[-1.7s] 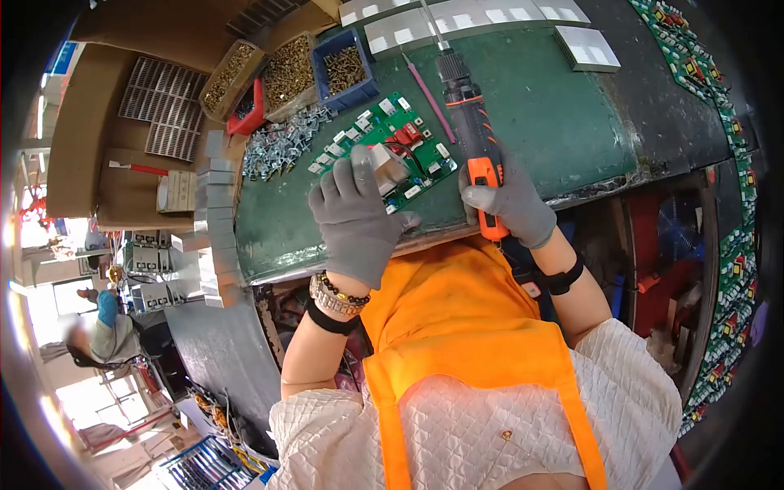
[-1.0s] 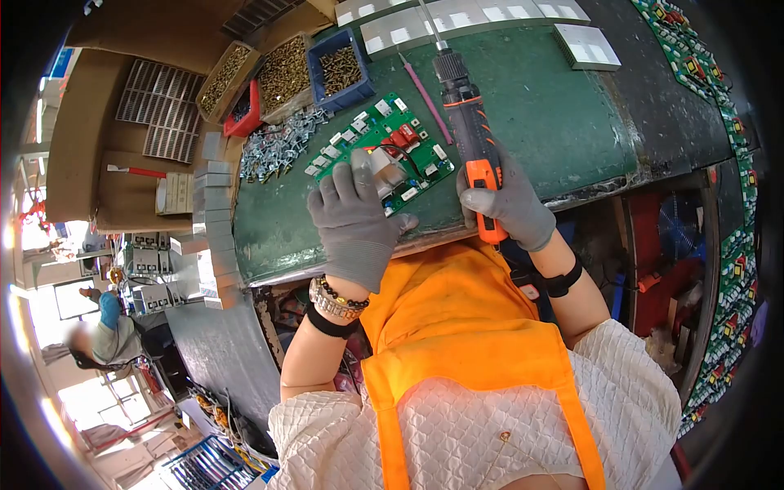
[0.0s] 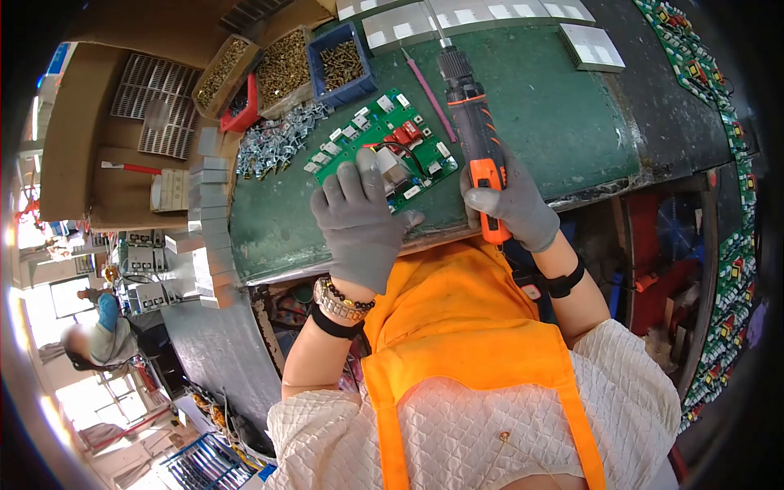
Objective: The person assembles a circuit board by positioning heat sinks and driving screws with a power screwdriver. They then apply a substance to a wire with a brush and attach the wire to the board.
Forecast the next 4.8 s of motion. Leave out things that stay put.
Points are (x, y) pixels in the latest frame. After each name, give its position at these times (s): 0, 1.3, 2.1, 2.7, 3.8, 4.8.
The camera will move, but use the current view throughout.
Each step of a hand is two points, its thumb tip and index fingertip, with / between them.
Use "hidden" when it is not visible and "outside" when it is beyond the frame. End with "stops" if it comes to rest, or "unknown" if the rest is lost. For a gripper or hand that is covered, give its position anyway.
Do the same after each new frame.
black and orange power screwdriver: (474, 135) (474, 171) (453, 239) (449, 224) (422, 241) (341, 68)
green circuit board with large heat sink: hidden (337, 180) (311, 142) (310, 138) (309, 137) (282, 142)
right hand: (468, 196)/(466, 140) (507, 218)/(469, 196) (457, 314)/(460, 240) (452, 296)/(462, 223) (438, 317)/(420, 266) (335, 147)/(346, 91)

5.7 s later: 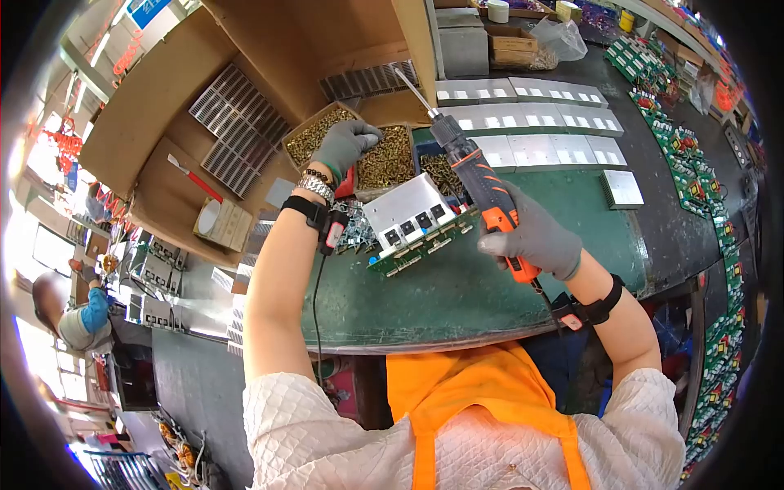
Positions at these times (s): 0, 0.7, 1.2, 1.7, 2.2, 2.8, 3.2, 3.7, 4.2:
black and orange power screwdriver: (484, 190) (474, 183) (473, 185) (476, 185) (508, 230) (466, 339) (462, 347) (440, 363) (448, 369)
left hand: (376, 137)/(379, 135) (364, 72)/(377, 81) (367, 73)/(376, 86) (364, 91)/(378, 92) (410, 245)/(408, 193) (401, 223)/(405, 193) (405, 232)/(416, 202) (409, 225)/(406, 206) (410, 243)/(424, 210)
right hand: (480, 246)/(479, 197) (482, 248)/(476, 188) (483, 249)/(476, 190) (484, 251)/(479, 203) (490, 308)/(499, 238) (465, 393)/(466, 343) (474, 396)/(460, 362) (463, 407)/(438, 376) (457, 410)/(441, 383)

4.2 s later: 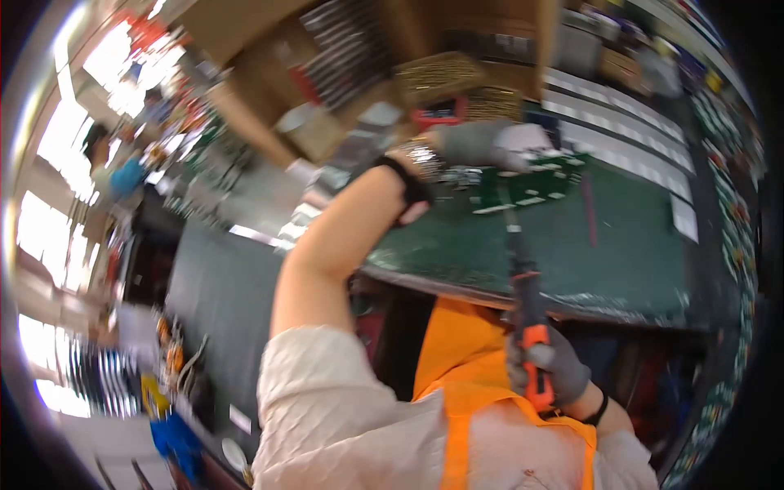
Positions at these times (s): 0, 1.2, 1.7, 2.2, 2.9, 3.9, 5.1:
black and orange power screwdriver: (529, 312) (600, 191) (595, 189) (594, 191) (597, 198) (604, 207) (600, 199)
green circuit board with large heat sink: (530, 180) (512, 193) stops
left hand: (530, 178)/(540, 158) (496, 133)/(502, 125) (514, 82)/(514, 81) (541, 56)/(540, 69) (543, 60)/(537, 72) (332, 59)/(315, 53) (395, 69)/(375, 73)
right hand: (531, 356)/(513, 329) (582, 243)/(585, 202) (586, 241)/(586, 196) (590, 250)/(590, 198) (593, 253)/(591, 202) (590, 252)/(599, 206) (591, 236)/(592, 213)

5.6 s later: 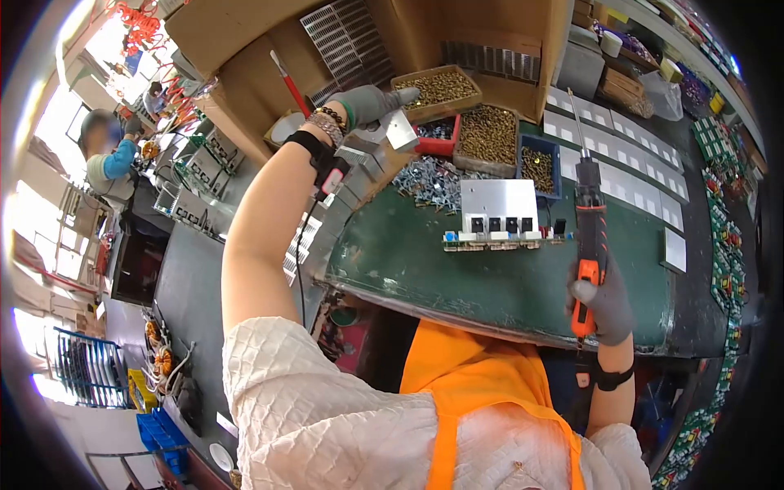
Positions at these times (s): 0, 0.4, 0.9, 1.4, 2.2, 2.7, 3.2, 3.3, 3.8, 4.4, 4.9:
black and orange power screwdriver: (590, 239) (590, 253) (588, 248) (586, 249) (592, 257) (597, 252) (597, 251) (596, 247) (600, 266) (560, 340) (566, 347)
small aluminium heat sink: (401, 132) hidden hidden hidden (557, 193) (557, 211) (554, 215) (555, 213) (556, 210) (552, 195) (550, 194)
left hand: (417, 94)/(383, 126) (425, 227)/(421, 207) (419, 232)/(424, 196) (433, 180)/(431, 162) (562, 182)/(567, 158) (567, 194)/(568, 186) (563, 199)/(564, 191) (565, 200)/(563, 188) (553, 242)/(566, 195) (547, 225)/(559, 187) (549, 227)/(556, 186)
right hand: (575, 289)/(581, 242) (576, 287)/(578, 260) (580, 286)/(576, 263) (582, 285)/(576, 263) (580, 295)/(575, 270) (585, 293)/(576, 273) (581, 291)/(578, 249) (576, 290)/(572, 251) (577, 309)/(579, 274) (545, 385)/(559, 338) (561, 399)/(550, 357)

